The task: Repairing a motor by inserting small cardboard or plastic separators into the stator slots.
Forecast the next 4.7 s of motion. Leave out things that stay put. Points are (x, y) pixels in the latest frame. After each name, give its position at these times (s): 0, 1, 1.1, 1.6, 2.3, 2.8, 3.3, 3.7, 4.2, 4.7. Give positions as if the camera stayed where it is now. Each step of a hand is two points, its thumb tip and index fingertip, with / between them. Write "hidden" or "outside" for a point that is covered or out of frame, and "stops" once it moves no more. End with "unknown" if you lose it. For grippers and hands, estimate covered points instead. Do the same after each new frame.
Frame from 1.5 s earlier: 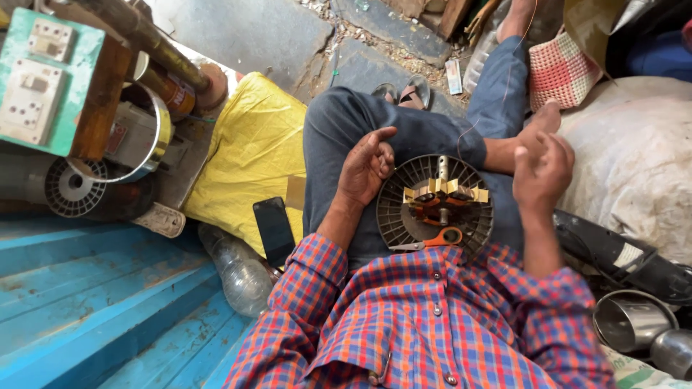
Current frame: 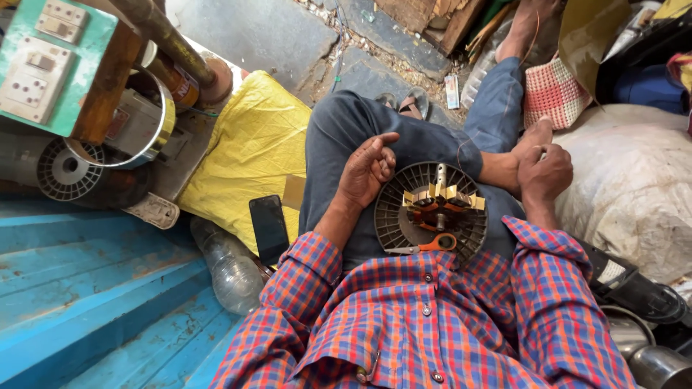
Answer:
left hand: (376, 140)/(394, 137) (376, 139)/(395, 134) (379, 140)/(397, 135) (386, 144)/(402, 139) (301, 117)/(341, 91) (310, 114)/(352, 92) (337, 122)/(367, 99) (339, 125)/(368, 101) (343, 126)/(370, 103) (320, 105)/(352, 86)
right hand: (539, 148)/(544, 149) (442, 137)/(466, 153) (447, 136)/(467, 151) (477, 153)/(477, 158) (473, 145)/(470, 146) (476, 150)/(473, 147) (482, 148)/(479, 148) (483, 149)/(481, 149) (484, 149)/(484, 146) (489, 151)/(518, 134)

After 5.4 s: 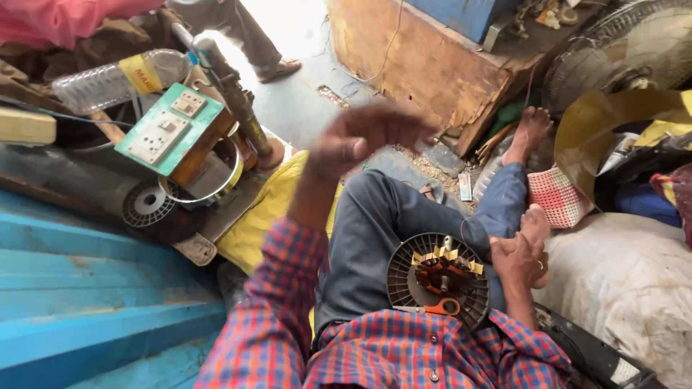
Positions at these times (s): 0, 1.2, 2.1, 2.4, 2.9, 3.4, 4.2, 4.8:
thin copper wire: (462, 228) (462, 228) (462, 228) (462, 228) (462, 228) (521, 225) (517, 279) (476, 235)
left hand: (354, 136)/(411, 106) (365, 160)/(366, 158) (404, 202)/(418, 196) (409, 202)/(422, 196) (412, 207)/(427, 201) (513, 249)/(517, 234) (490, 305)/(496, 298) (422, 214)/(431, 206)
right hand: (493, 242)/(516, 234) (495, 246)/(522, 228) (497, 246)/(522, 229) (499, 247)/(525, 230) (511, 233)/(533, 218) (545, 266)/(524, 241) (526, 290)/(530, 286) (513, 250)/(541, 229)

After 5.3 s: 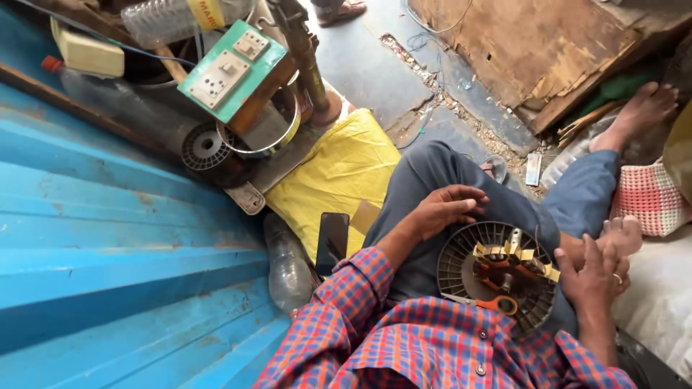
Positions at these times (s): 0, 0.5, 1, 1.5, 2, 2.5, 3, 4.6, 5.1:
thin copper wire: (537, 234) (537, 234) (558, 263) (583, 297) (578, 318) (571, 303) (565, 289) hidden (558, 317)
left hand: (469, 202)/(480, 194) (476, 229)/(487, 221) (485, 237)/(495, 231) (577, 319)/(589, 309) (582, 305)/(577, 297) (594, 287)/(584, 280) (590, 328)/(587, 315) (582, 320)/(588, 312) (567, 301)/(567, 291)
right hand: (557, 253)/(586, 235) (564, 283)/(597, 268) (572, 310)/(579, 302) (607, 337)/(593, 304) outside/(551, 386) (568, 286)/(590, 302) (587, 304)/(595, 308) (575, 383)/(580, 379) (561, 358)/(560, 362)

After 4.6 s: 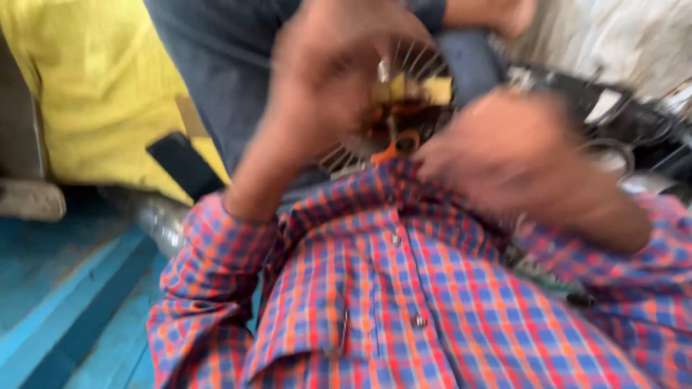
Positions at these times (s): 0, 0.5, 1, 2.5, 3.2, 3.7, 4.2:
thin copper wire: hidden (396, 93) hidden (426, 150) (387, 98) hidden hidden
left hand: (408, 89)/(411, 71) (391, 67)/(387, 51) (398, 42)/(388, 26) (400, 130)/(405, 110) (382, 76)/(393, 57) (402, 53)/(389, 39) (408, 37)/(397, 25)
right hand: (440, 158)/(442, 151) (418, 140)/(418, 146) (425, 51)/(424, 33) (448, 157)/(453, 148) (412, 156)/(432, 152) (400, 78)/(405, 75) outside

